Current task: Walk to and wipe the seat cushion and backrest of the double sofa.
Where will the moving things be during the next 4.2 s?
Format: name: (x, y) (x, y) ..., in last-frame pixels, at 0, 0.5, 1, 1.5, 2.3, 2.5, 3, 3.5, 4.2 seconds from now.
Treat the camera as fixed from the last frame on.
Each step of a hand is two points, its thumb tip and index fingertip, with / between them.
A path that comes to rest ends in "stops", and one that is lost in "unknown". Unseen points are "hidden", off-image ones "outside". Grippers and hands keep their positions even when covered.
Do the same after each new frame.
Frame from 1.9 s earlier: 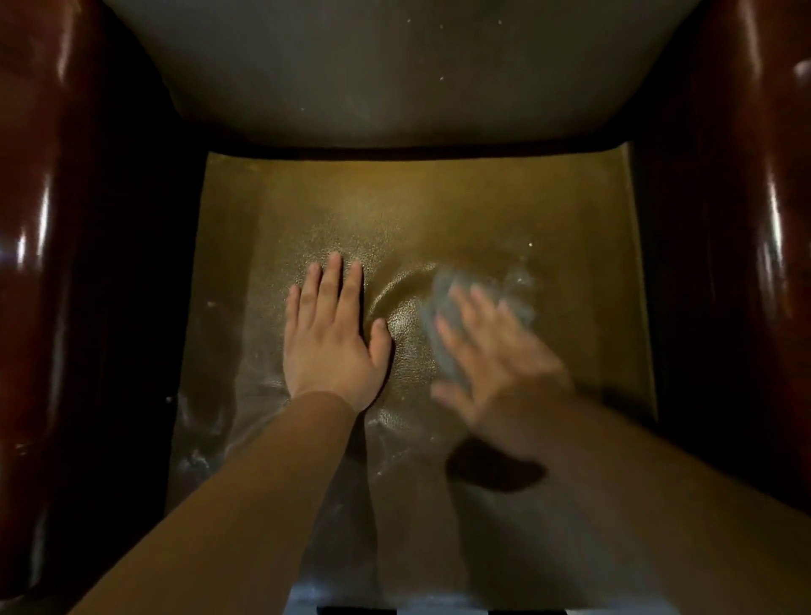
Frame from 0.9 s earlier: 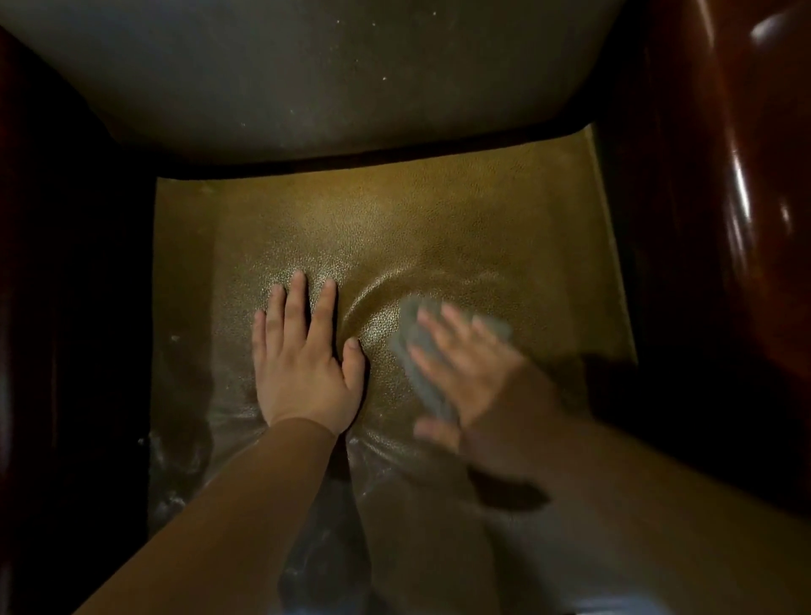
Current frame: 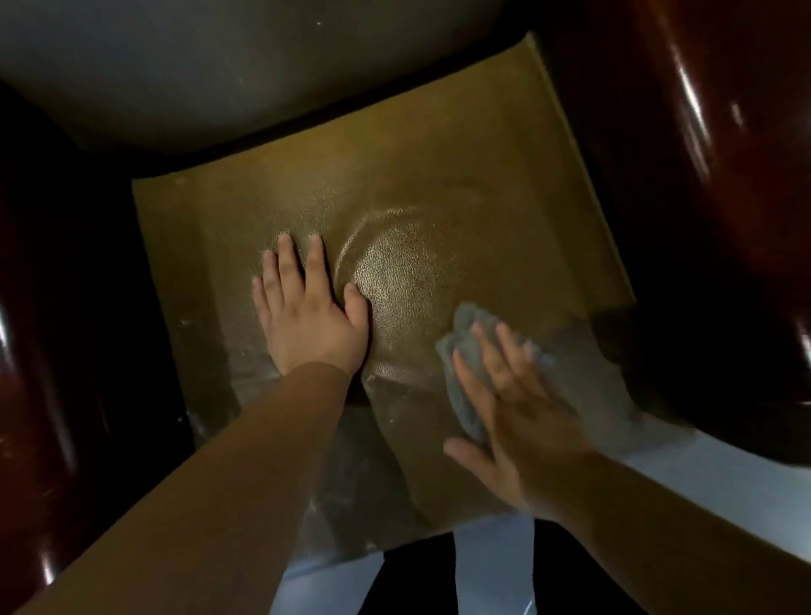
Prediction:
small gray cleaning cloth: (484, 364) (528, 366) (576, 415) (602, 435) (520, 448) (535, 415) (514, 372) (461, 341) (381, 457)
left hand: (345, 286)/(306, 238) (387, 304)/(331, 260) (474, 364)/(434, 305) (473, 363)/(434, 307) (470, 376)/(441, 316) (415, 436)/(402, 377) (341, 459)/(313, 404) (340, 454)/(300, 403) (309, 449)/(260, 410)
right hand: (445, 440)/(462, 350) (499, 438)/(510, 361) (551, 492)/(557, 400) (559, 494)/(591, 422) (476, 515)/(507, 429) (511, 477)/(532, 401) (486, 423)/(514, 349) (437, 390)/(458, 313) (378, 546)/(363, 448)

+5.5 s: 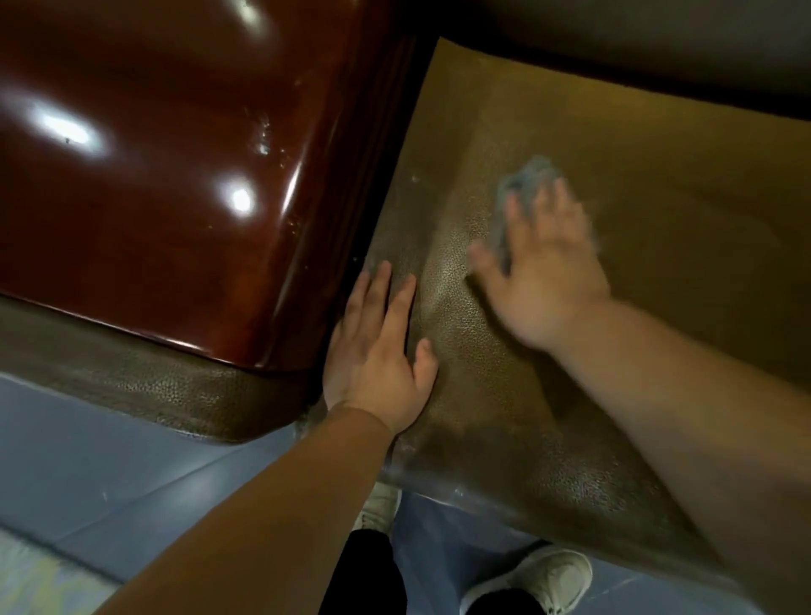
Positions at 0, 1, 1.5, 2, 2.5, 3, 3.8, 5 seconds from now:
small gray cleaning cloth: (527, 203) (431, 153) (421, 151) (388, 227) (362, 317) (330, 390) (399, 369) (505, 410)
left hand: (420, 338)/(401, 277) (418, 339)/(378, 283) (397, 356)/(348, 325) (388, 357)/(343, 325) (403, 445)/(343, 410) (352, 491)/(321, 434) (261, 488)/(272, 449) (298, 441)/(300, 384)
right hand: (471, 240)/(512, 191) (395, 193)/(417, 150) (401, 194)/(408, 154) (369, 279)/(374, 238) (359, 368)/(350, 310) (328, 420)/(318, 362) (382, 406)/(394, 335) (494, 468)/(506, 428)

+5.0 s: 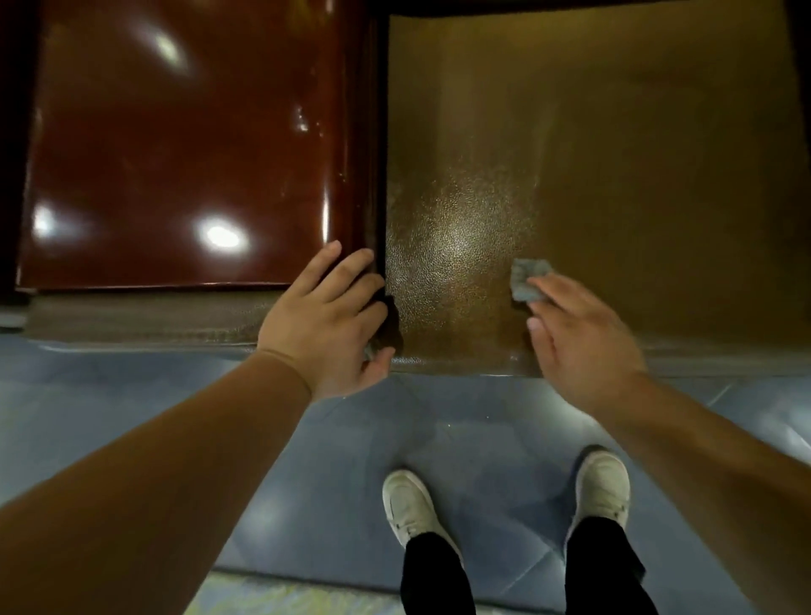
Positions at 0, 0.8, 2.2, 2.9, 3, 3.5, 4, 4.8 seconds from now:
small gray cleaning cloth: (530, 280) (443, 312) (295, 53) outside (264, 25) outside outside hidden
left hand: (387, 338)/(373, 302) (387, 337)/(369, 305) (236, 169)/(194, 119) (246, 186)/(204, 134) (246, 189)/(203, 137) (237, 153)/(214, 150) outside unknown
right hand: (534, 320)/(534, 298) (457, 356)/(440, 317) (290, 95)/(298, 51) outside (263, 71)/(237, 25) outside outside unknown

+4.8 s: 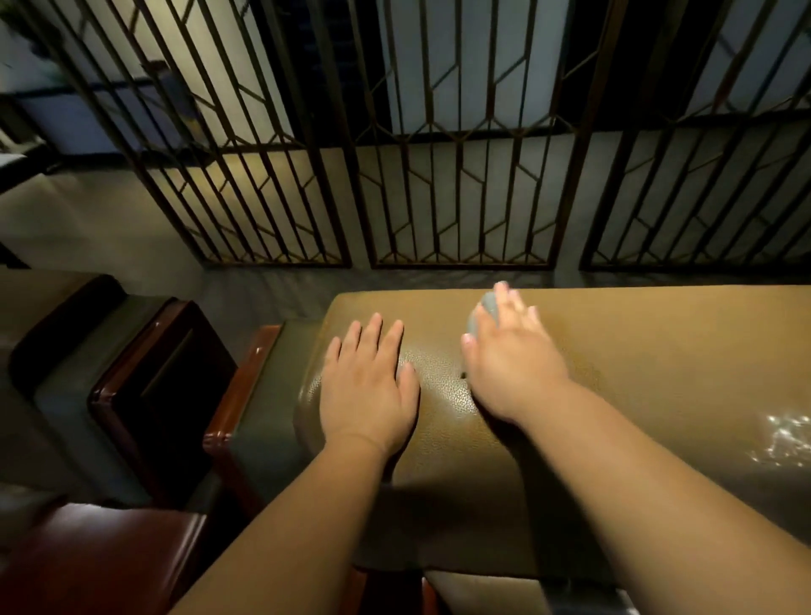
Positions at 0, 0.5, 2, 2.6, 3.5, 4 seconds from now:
small gray cleaning cloth: (488, 314) (440, 316) (356, 292) (301, 384) (702, 396) (702, 385)
left hand: (407, 357)/(395, 317) (405, 367)/(385, 328) (306, 359)/(299, 326) (310, 370)/(300, 329) (502, 378)/(477, 336) (637, 375)/(610, 330)
right hand: (465, 330)/(481, 297) (434, 331)/(438, 297) (343, 306)/(354, 295) (288, 420)/(301, 371) (688, 412)/(695, 360) (701, 425)/(699, 370)

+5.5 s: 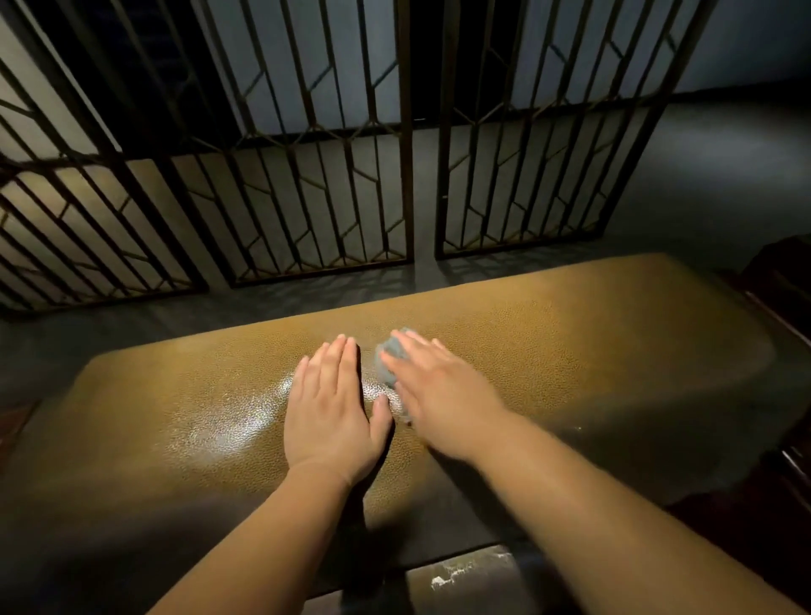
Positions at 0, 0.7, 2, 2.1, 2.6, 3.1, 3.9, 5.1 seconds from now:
small gray cleaning cloth: (395, 361) (453, 304) (453, 357) (549, 349) (585, 346) (599, 338) (663, 319) (613, 271)
left hand: (378, 395)/(344, 349) (294, 388)/(265, 351) (289, 388)/(268, 349) (290, 388)/(273, 350) (515, 354)/(484, 318) (507, 368)/(474, 329) (515, 363)/(476, 336) (537, 341)/(500, 307)
right hand: (401, 377)/(385, 344) (439, 315)/(449, 286) (453, 381)/(447, 342) (541, 369)/(543, 331) (589, 372)/(573, 330) (616, 361)/(587, 330) (670, 340)/(643, 313) (622, 279)/(608, 258)

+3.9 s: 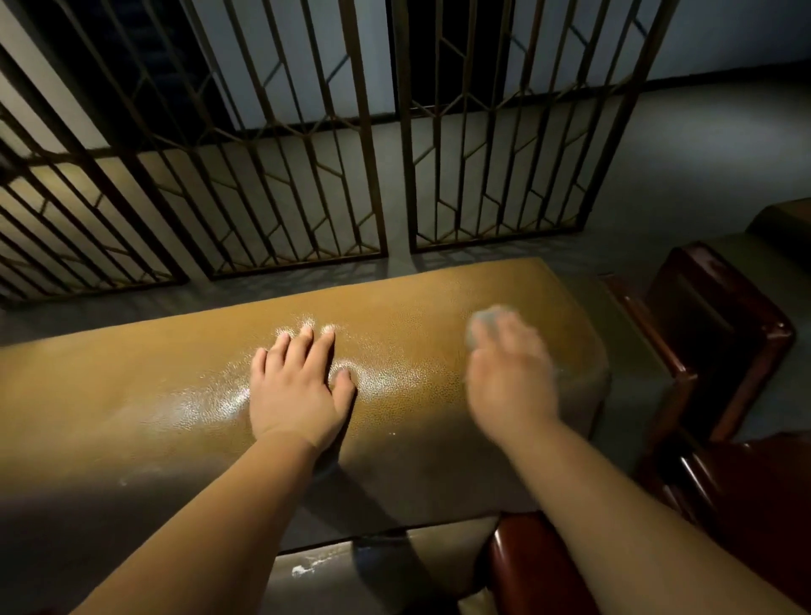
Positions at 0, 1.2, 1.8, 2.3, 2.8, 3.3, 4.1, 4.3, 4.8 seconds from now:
small gray cleaning cloth: (485, 328) (467, 277) (585, 364) (605, 398) (549, 412) (543, 425) (545, 469) (527, 500) (526, 493)
left hand: (341, 369)/(322, 340) (373, 347)/(353, 313) (378, 345)/(370, 308) (404, 394)/(414, 340) (404, 398)/(413, 340) (407, 397)/(414, 342) (406, 415)/(429, 362) stops
right hand: (480, 350)/(476, 322) (470, 286)/(467, 264) (568, 365)/(613, 348) (594, 392)/(635, 392) (521, 404)/(571, 408) (520, 416)/(571, 424) (538, 454)/(569, 465) (520, 487)/(546, 498) (523, 483)/(548, 496)

